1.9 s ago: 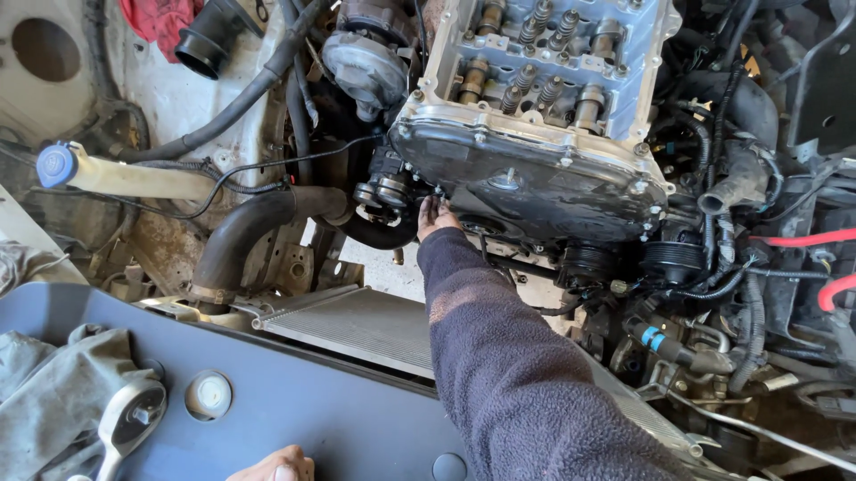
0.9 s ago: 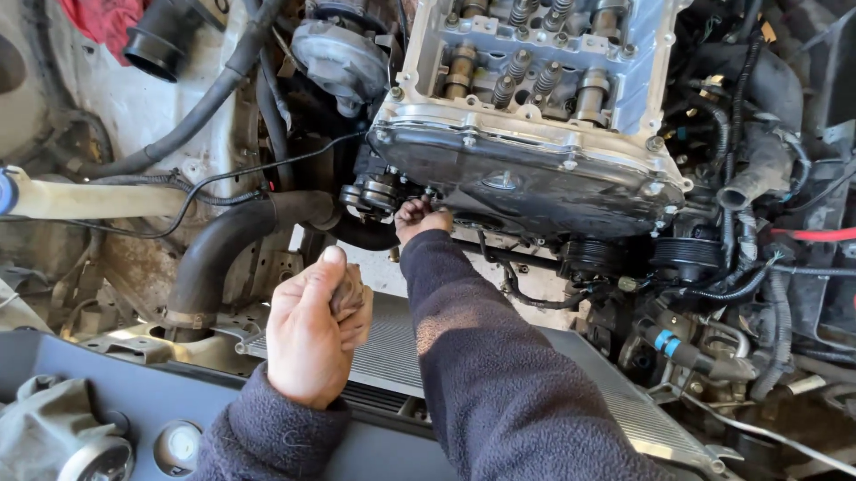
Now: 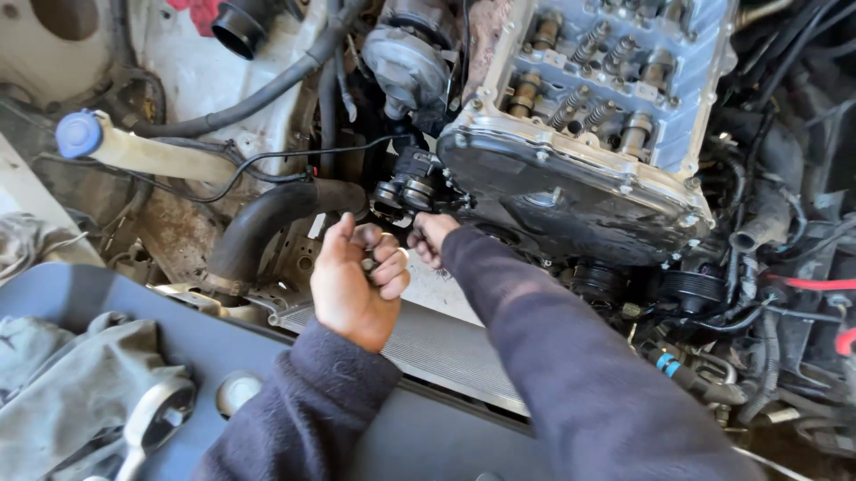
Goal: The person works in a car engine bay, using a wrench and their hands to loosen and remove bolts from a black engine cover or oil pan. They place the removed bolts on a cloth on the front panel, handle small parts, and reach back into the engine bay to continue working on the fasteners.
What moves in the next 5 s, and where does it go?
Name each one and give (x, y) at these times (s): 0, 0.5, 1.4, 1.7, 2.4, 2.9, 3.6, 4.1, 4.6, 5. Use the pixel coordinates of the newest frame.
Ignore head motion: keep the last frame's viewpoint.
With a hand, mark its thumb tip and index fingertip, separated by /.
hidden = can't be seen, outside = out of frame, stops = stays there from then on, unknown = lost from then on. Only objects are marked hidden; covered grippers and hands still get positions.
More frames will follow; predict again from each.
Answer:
handful of small metal bolts: (368, 265) (375, 264) (363, 260) (365, 247) (369, 241) (370, 241) (373, 236) (375, 248) (372, 259) (370, 249)
left hand: (345, 213)/(364, 242) (330, 220)/(396, 232) (330, 213)/(387, 224) (341, 205)/(391, 219) (347, 205)/(387, 220) (347, 206)/(387, 221) (352, 204)/(390, 220) (339, 201)/(384, 212) (320, 220)/(381, 206) (330, 215)/(390, 205)
right hand: (417, 222)/(415, 237) (385, 271)/(382, 255) (451, 237)/(452, 229) (448, 214)/(445, 207) (450, 203)/(449, 198) (450, 207)/(448, 202) (449, 205)/(449, 200) (414, 233)/(429, 251) (364, 259)/(355, 248) (356, 265)/(354, 260)

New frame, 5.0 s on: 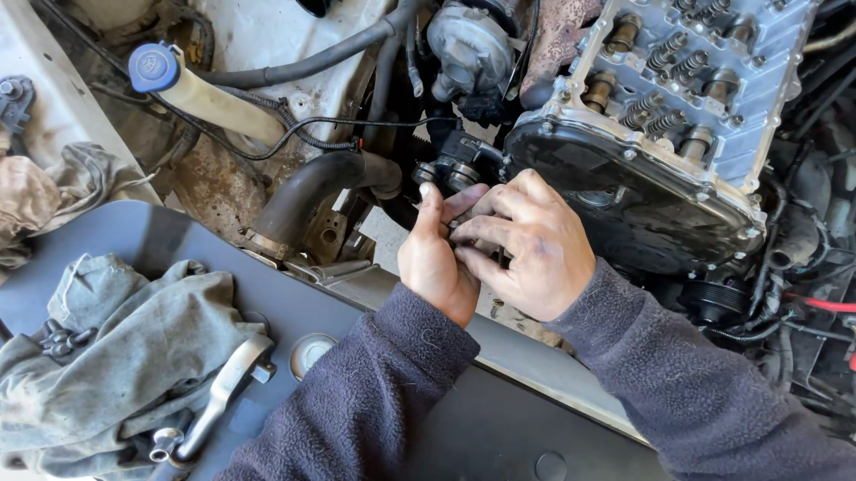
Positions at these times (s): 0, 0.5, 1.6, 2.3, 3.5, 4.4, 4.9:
left hand: (419, 191)/(477, 190) (428, 185)/(469, 202) (427, 180)/(451, 220) (419, 185)/(443, 225) (426, 192)/(451, 230) (426, 195)/(450, 232) (423, 189)/(463, 198)
right hand: (458, 243)/(458, 237) (518, 214)/(510, 195) (462, 211)/(462, 204) (469, 208)/(470, 203) (465, 204)/(471, 202) (463, 211)/(462, 207) (463, 216)/(458, 227)

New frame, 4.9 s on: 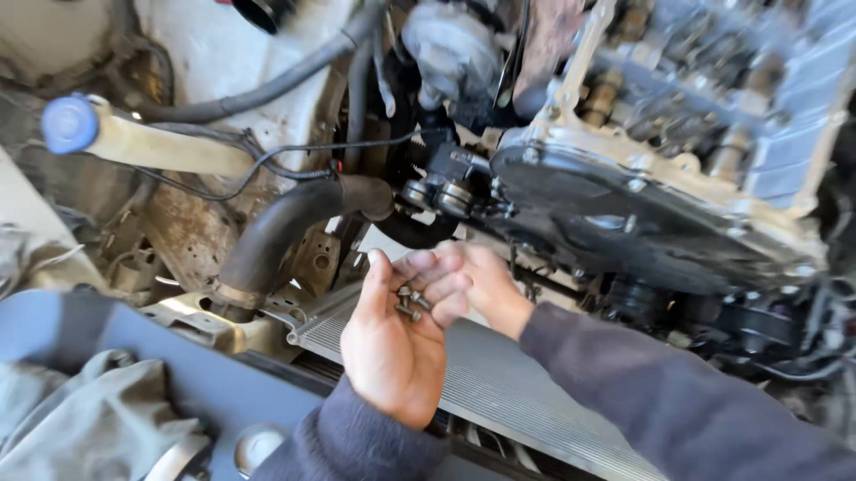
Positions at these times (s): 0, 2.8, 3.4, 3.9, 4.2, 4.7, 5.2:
handful of small metal bolts: (411, 302) hidden hidden (423, 324) hidden hidden hidden
left hand: (370, 255)/(424, 261) (342, 277)/(374, 329) (358, 288)/(387, 340) (418, 306)/(433, 284) (352, 283)/(373, 263) (354, 360)/(380, 388) (342, 336)/(395, 346)
right hand: (448, 252)/(443, 265) (490, 219)/(488, 214) (492, 230)/(493, 230) (417, 275)/(410, 268) (421, 318)/(427, 298) unknown

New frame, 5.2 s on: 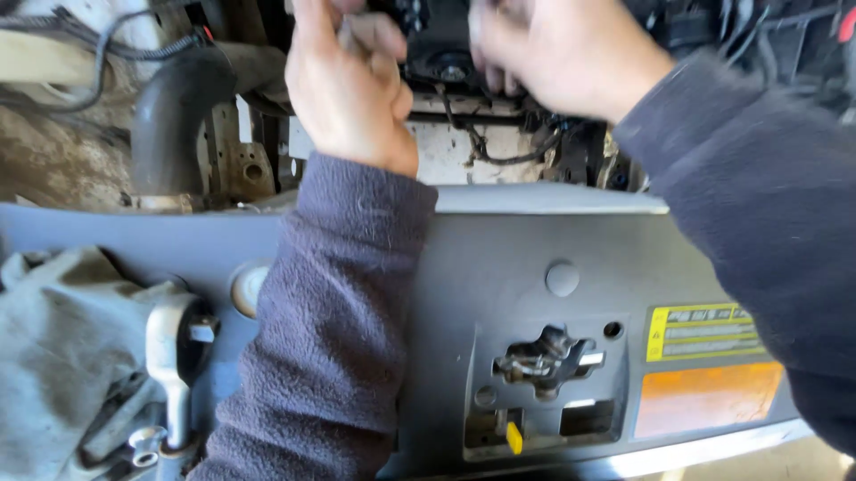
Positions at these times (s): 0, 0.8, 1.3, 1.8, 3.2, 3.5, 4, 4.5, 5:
handful of small metal bolts: hidden hidden hidden (309, 51) (339, 95) (336, 84) (337, 87) (336, 88) (336, 97)
right hand: (484, 30)/(485, 63) (433, 58)/(427, 56) (422, 53)/(419, 50) (424, 61)/(420, 59) (422, 78)/(425, 72) stops

